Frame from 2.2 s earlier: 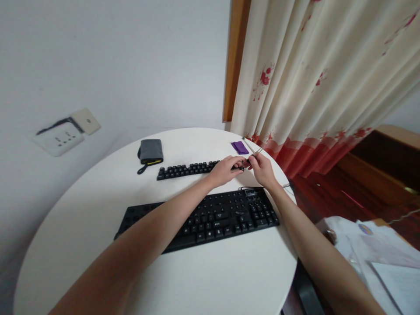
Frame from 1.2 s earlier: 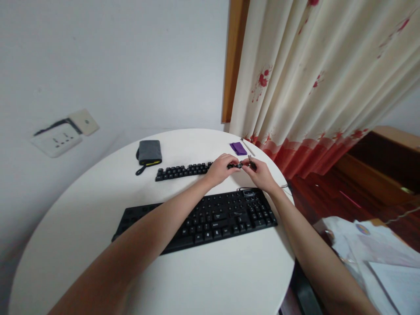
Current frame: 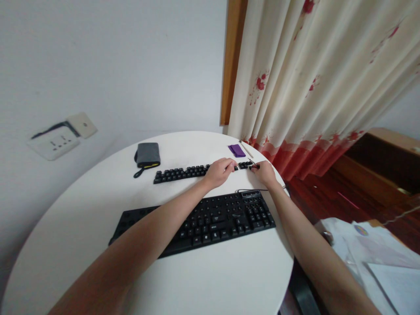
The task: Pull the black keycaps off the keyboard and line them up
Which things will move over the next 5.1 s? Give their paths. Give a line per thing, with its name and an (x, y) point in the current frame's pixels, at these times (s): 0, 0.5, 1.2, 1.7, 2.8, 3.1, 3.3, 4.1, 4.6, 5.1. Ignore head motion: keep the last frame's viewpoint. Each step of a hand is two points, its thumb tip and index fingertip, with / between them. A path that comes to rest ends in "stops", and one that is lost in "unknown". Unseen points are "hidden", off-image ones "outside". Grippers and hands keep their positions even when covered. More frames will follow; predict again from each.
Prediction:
wire keycap puller: (255, 166) (255, 165) (255, 166) (255, 165) (271, 182) (266, 182) (265, 184) (273, 193) (274, 203) (281, 211)
right hand: (252, 169)/(252, 169) (252, 169)/(253, 169) (252, 169)/(253, 169) (252, 169)/(252, 168) (264, 185)/(264, 186) (261, 187)/(263, 192) (259, 189)/(264, 196) (268, 195)/(267, 203) (268, 204)/(265, 209) (271, 211)/(266, 211)

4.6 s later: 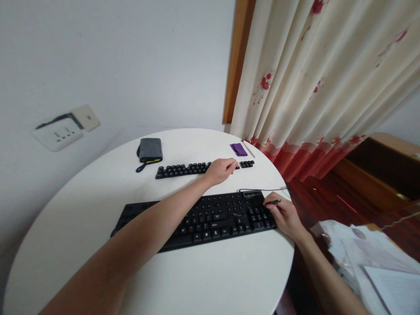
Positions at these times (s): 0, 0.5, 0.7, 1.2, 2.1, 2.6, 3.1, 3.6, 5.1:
wire keycap puller: (274, 202) (281, 210) (279, 211) (273, 198) (253, 158) (253, 161) (254, 161) (269, 158) (263, 166)
black keycap: (266, 206) (266, 206) (266, 206) (266, 206) (243, 167) (241, 168) (241, 171) (261, 163) (257, 166)
left hand: (235, 164)/(237, 170) (235, 164)/(237, 169) (235, 164)/(236, 170) (235, 165)/(235, 172) (245, 178)/(246, 164) (245, 175)/(242, 172) (242, 177)/(246, 165) (244, 170)/(247, 164) (237, 166)/(243, 156)
right hand: (268, 203)/(265, 208) (271, 210)/(267, 210) (272, 211)/(267, 209) (268, 201)/(266, 206) (248, 158)/(246, 164) (247, 162)/(243, 167) (249, 160)/(246, 165) (266, 156)/(261, 159) (258, 170)/(259, 170)

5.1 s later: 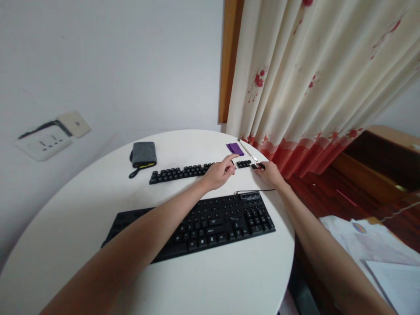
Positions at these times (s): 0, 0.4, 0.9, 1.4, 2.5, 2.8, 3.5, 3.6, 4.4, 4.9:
wire keycap puller: (261, 165) (262, 166) (259, 165) (259, 164) (251, 159) (216, 170) (180, 199) (184, 199) (187, 222) (179, 233)
left hand: (234, 168)/(239, 157) (233, 167)/(239, 156) (232, 166)/(237, 155) (234, 166)/(237, 157) (149, 190)/(154, 185) (116, 230)/(119, 221) (168, 234)/(164, 232) (161, 251)/(165, 240) (163, 258)/(169, 239) (162, 258)/(171, 242)
right hand: (256, 170)/(257, 170) (257, 171)/(258, 170) (255, 170)/(256, 169) (255, 170)/(255, 169) (246, 160)/(243, 166) (210, 171)/(209, 177) (170, 205)/(174, 208) (173, 203)/(178, 207) (175, 229)/(181, 224) (162, 252)/(179, 241)

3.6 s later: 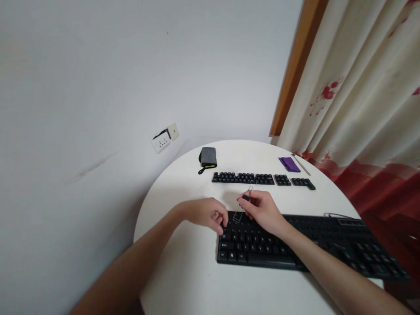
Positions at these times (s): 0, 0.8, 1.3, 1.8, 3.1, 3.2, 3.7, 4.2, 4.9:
wire keycap puller: (245, 199) (246, 219) (240, 227) (226, 231) (257, 208) (258, 205) (254, 200) (255, 199) (259, 200)
black keycap: hidden (227, 234) (227, 234) hidden (237, 213) (237, 209) (241, 203) (238, 201) (216, 186)
left hand: (225, 236)/(225, 229) (224, 243)/(227, 229) (223, 243)/(230, 233) (218, 220)/(226, 228) (234, 216)/(240, 210) (235, 213)/(240, 205) (240, 208)/(240, 198) (241, 206)/(241, 202) (216, 186)/(216, 186)
right hand: (238, 199)/(239, 204) (236, 223)/(241, 220) (227, 237)/(239, 234) (209, 246)/(224, 237) (248, 203)/(248, 208) (248, 201)/(248, 206) (247, 197)/(245, 203) (250, 193)/(249, 200) (249, 194)/(250, 201)

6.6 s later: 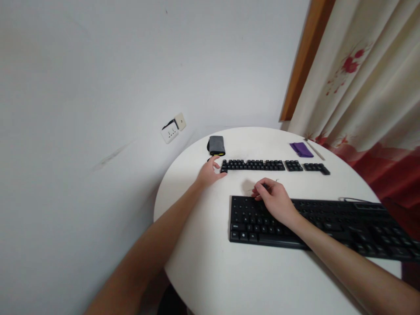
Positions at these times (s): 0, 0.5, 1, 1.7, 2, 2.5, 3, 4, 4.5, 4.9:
wire keycap puller: (266, 186) (266, 186) (253, 194) (250, 199) (250, 197) (263, 185) (267, 181) stops
black keycap: hidden hidden (245, 214) (245, 214) (245, 214) (248, 191) (253, 190) (233, 171) (231, 171) (230, 170)
left hand: (225, 174)/(219, 158) (224, 174)/(219, 158) (230, 172)/(232, 172) (242, 190)/(246, 192) (248, 197)/(244, 202) (250, 197)/(249, 188) (252, 195)/(254, 190) (234, 174)/(233, 172) (233, 175)/(232, 167) (232, 174)/(231, 164)
right hand: (255, 183)/(255, 191) (255, 183)/(255, 191) (247, 196)/(250, 197) (245, 201)/(251, 210) (247, 190)/(253, 202) (256, 183)/(254, 189) (260, 177)/(257, 185) stops

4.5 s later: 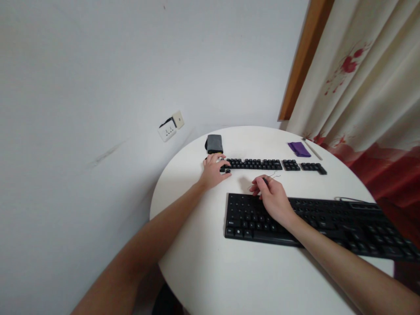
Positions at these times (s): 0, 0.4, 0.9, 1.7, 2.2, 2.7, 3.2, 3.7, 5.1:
wire keycap puller: (264, 180) (264, 181) (263, 180) (264, 180) (252, 199) (251, 200) (258, 188) (268, 177) (267, 178)
black keycap: hidden hidden hidden hidden (247, 212) (247, 212) (252, 204) (256, 189) (232, 172)
left hand: (230, 174)/(229, 166) (229, 173)/(228, 163) (229, 173)/(228, 162) (233, 174)/(233, 163) (243, 217)/(242, 209) (248, 224)/(246, 214) (250, 208)/(250, 203) (254, 193)/(258, 189) (234, 175)/(233, 165)
right hand: (257, 177)/(253, 185) (256, 177)/(252, 185) (255, 178)/(252, 186) (258, 177)/(254, 185) (246, 204)/(245, 207) (245, 203)/(248, 213) (250, 186)/(254, 199) (261, 175)/(259, 183) (260, 176)/(258, 186)

